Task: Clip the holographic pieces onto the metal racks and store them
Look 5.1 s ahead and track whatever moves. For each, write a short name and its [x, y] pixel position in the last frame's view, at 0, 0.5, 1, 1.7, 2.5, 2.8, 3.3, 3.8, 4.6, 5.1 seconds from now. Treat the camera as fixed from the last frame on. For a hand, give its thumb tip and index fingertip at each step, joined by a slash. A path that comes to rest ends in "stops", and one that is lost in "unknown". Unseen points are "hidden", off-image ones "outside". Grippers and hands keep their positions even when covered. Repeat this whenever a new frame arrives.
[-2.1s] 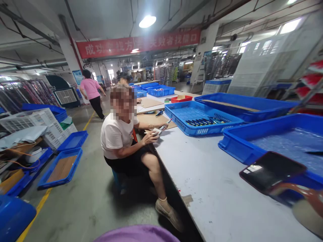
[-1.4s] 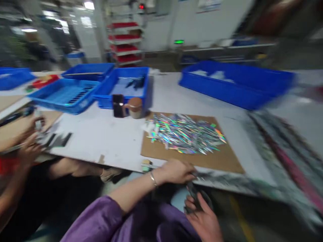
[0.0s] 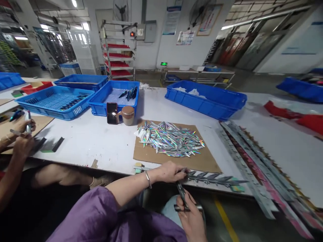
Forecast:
metal socket wrench: [183, 198] [188, 202] [179, 201] [169, 187] [173, 190] [174, 191] [169, 187] [172, 186] [175, 195] [173, 188]
long metal clip rack: [191, 177] [186, 176] [186, 176] [186, 175] [190, 174] [190, 174] [190, 173] [189, 174] [194, 173] [198, 173]
left hand: [185, 176]/[188, 175] [153, 144]/[154, 144] [157, 145]/[159, 139] [167, 152]/[164, 157] [176, 169]/[172, 171] [176, 170]/[172, 172] [176, 169]/[172, 172] [174, 170]/[169, 172] [165, 169]/[173, 169] [169, 169]/[172, 169]
right hand: [185, 194]/[181, 191] [186, 200]/[185, 197] [181, 198]/[178, 195] [168, 189]/[170, 182] [177, 188]/[169, 184] [173, 192]/[173, 186] [174, 185]/[165, 183] [173, 190]/[171, 183] [173, 195]/[172, 188] [171, 186]/[169, 183]

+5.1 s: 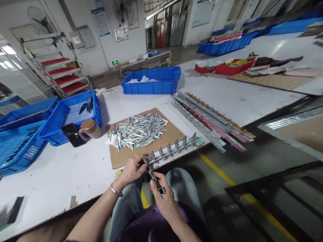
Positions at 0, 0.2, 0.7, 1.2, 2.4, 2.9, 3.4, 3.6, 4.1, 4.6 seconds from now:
metal socket wrench: [156, 180] [154, 181] [154, 180] [155, 183] [149, 185] [150, 182] [149, 186] [147, 178] [144, 175] [151, 183]
long metal clip rack: [159, 159] [159, 160] [161, 161] [161, 161] [154, 163] [154, 164] [156, 164] [157, 162] [156, 163] [159, 163]
left hand: [145, 165]/[148, 162] [147, 164]/[149, 164] [135, 138]/[137, 138] [132, 134]/[131, 129] [141, 167]/[140, 169] [141, 166]/[141, 169] [141, 167]/[140, 169] [141, 167]/[140, 168] [139, 165]/[140, 166] [138, 171]/[141, 169]
right hand: [153, 179]/[152, 176] [155, 178]/[153, 181] [156, 178]/[155, 181] [158, 180]/[153, 180] [147, 187]/[147, 180] [150, 185]/[150, 180] [149, 183]/[146, 184] [150, 186]/[147, 178] [151, 187]/[146, 176] [147, 184]/[148, 181]

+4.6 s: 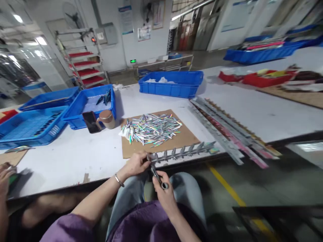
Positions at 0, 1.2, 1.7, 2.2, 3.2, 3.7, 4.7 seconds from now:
metal socket wrench: [158, 177] [153, 179] [151, 177] [151, 178] [149, 173] [148, 172] [152, 184]
holographic lure piece: hidden [133, 147] [142, 155] [144, 156] [143, 155] [142, 156] [139, 156]
left hand: [147, 163]/[150, 162] [139, 151]/[138, 153] [146, 160]/[143, 162] [146, 161]/[144, 163] [146, 159]/[144, 161] [146, 159]/[144, 161] [134, 154]/[138, 154]
right hand: [154, 176]/[155, 174] [150, 180]/[150, 177] [150, 181]/[150, 176] [150, 177]/[149, 177] [151, 180]/[151, 175] [153, 180]/[150, 174] [149, 184]/[148, 181]

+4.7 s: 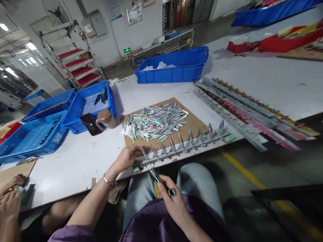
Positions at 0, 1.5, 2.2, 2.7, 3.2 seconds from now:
metal socket wrench: [161, 182] [154, 180] [157, 180] [150, 181] [151, 179]
long metal clip rack: [181, 150] [180, 154] [176, 156] [179, 156] [179, 157]
holographic lure piece: [172, 144] [171, 144] [177, 150] stops
holographic lure piece: [163, 147] [162, 148] [167, 152] stops
holographic lure piece: [153, 151] [153, 151] [158, 155] stops
holographic lure piece: [144, 154] [144, 154] [149, 158] stops
holographic lure piece: hidden [130, 153] [141, 160] stops
left hand: [138, 152]/[143, 152] [135, 159]/[134, 160] [145, 164]/[144, 166] stops
right hand: [159, 182]/[157, 179] [155, 181]/[153, 173] [156, 183]/[157, 175] [153, 177]/[148, 181] [146, 183]/[149, 180]

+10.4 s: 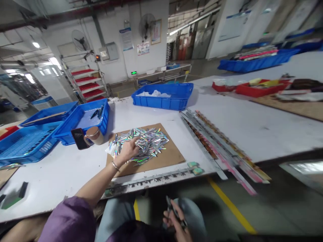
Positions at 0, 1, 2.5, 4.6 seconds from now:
metal socket wrench: [173, 212] [194, 180] [194, 182] [190, 199]
long metal clip rack: [154, 180] [145, 174] [147, 174] [151, 177]
holographic lure piece: hidden [186, 158] [188, 161] [181, 165]
left hand: [137, 146]/[140, 143] [186, 159]/[185, 162] [190, 164]/[187, 166] [173, 162]/[173, 166]
right hand: [171, 209]/[171, 201] [192, 182]/[191, 176] [196, 185]/[192, 178] [187, 200]/[185, 195]

